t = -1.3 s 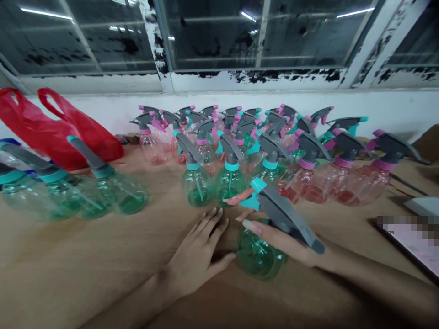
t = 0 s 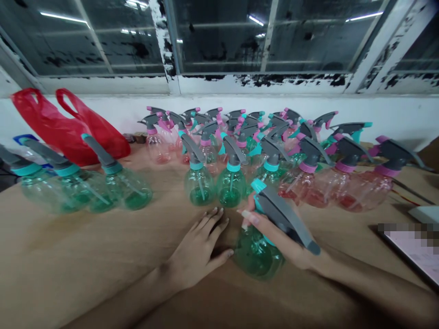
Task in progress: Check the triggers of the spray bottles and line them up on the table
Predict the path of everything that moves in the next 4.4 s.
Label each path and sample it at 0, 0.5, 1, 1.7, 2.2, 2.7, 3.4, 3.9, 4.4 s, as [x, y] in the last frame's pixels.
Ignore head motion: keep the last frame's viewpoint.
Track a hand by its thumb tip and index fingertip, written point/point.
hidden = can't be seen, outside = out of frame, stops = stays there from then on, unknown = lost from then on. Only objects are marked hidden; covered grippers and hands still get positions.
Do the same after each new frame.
right hand: [247, 218]/[248, 219] [243, 225]/[235, 201] [245, 227]/[234, 197] [245, 230]/[235, 195] [245, 229]/[237, 202] unknown

